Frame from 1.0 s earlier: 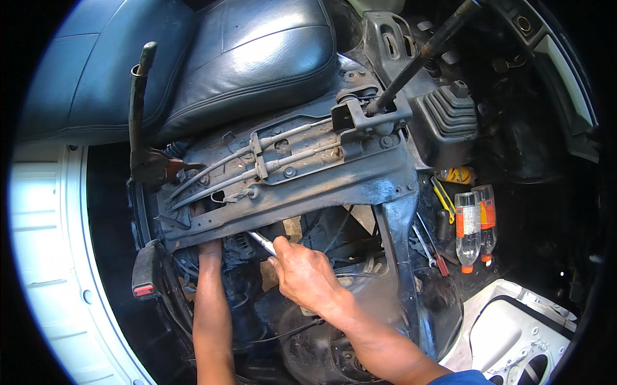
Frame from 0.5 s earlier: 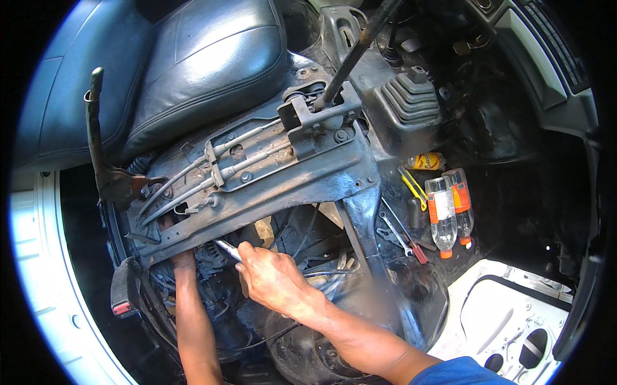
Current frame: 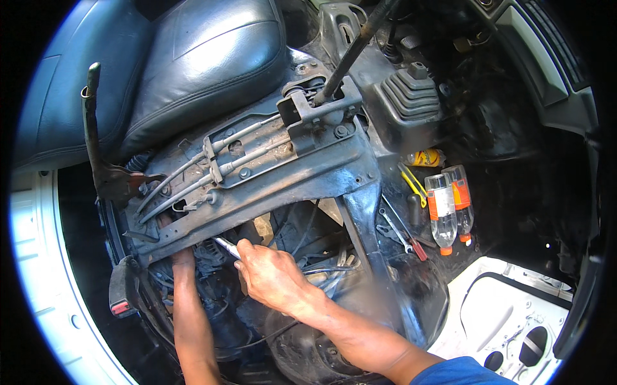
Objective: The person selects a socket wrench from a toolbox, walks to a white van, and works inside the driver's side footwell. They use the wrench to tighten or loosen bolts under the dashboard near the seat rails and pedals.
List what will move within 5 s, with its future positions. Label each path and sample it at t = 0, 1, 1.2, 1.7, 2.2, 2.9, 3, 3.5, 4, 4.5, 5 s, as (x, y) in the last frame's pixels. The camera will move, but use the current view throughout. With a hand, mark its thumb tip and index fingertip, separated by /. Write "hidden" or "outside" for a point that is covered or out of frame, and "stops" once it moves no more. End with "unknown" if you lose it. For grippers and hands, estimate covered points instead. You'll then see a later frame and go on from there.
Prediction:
left hand: (182, 212)/(158, 197) (181, 226)/(161, 212) (181, 226)/(162, 213) (182, 225)/(164, 212) (182, 228)/(165, 215) (184, 215)/(167, 201) (183, 219)/(166, 205) (179, 225)/(161, 213) (181, 226)/(163, 215) (185, 223)/(169, 211) (189, 232)/(176, 219)

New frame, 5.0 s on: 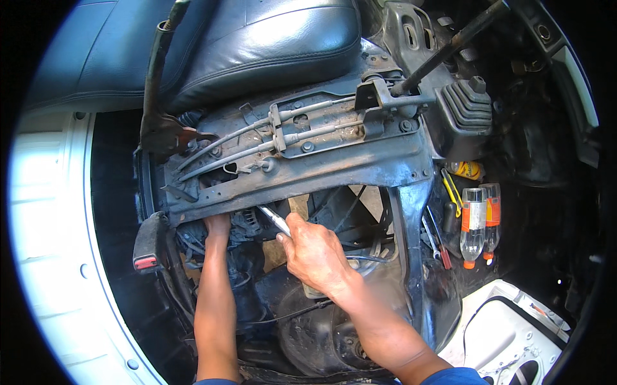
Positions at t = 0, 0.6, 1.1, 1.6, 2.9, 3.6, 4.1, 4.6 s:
chrome ratchet socket wrench: (276, 220) (282, 209) (295, 194) (301, 193) (312, 240) (483, 276) (472, 267) (460, 315)
small metal bolt: hidden (221, 247) (244, 330) (286, 357) (304, 366) (444, 277) hidden hidden
left hand: (224, 199)/(213, 184) (222, 253)/(215, 247) (249, 338)/(241, 328) (292, 360)/(285, 355) (308, 368)/(300, 362) (444, 297)/(447, 287) (412, 247)/(404, 246) (415, 345)/(414, 328)
right hand: (283, 236)/(295, 233) (309, 217)/(308, 214) (309, 205)/(310, 202) (307, 205)/(316, 200) (328, 254)/(337, 249) (482, 299)/(479, 298) (477, 287)/(474, 285) (463, 337)/(453, 334)

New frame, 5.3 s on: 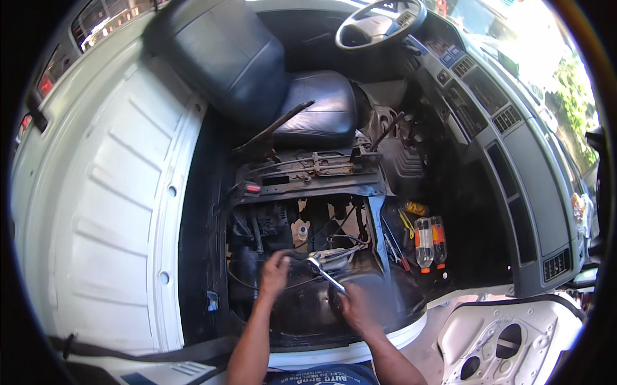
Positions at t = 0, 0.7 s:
left hand: (288, 259)/(288, 252) (251, 212)/(248, 201)

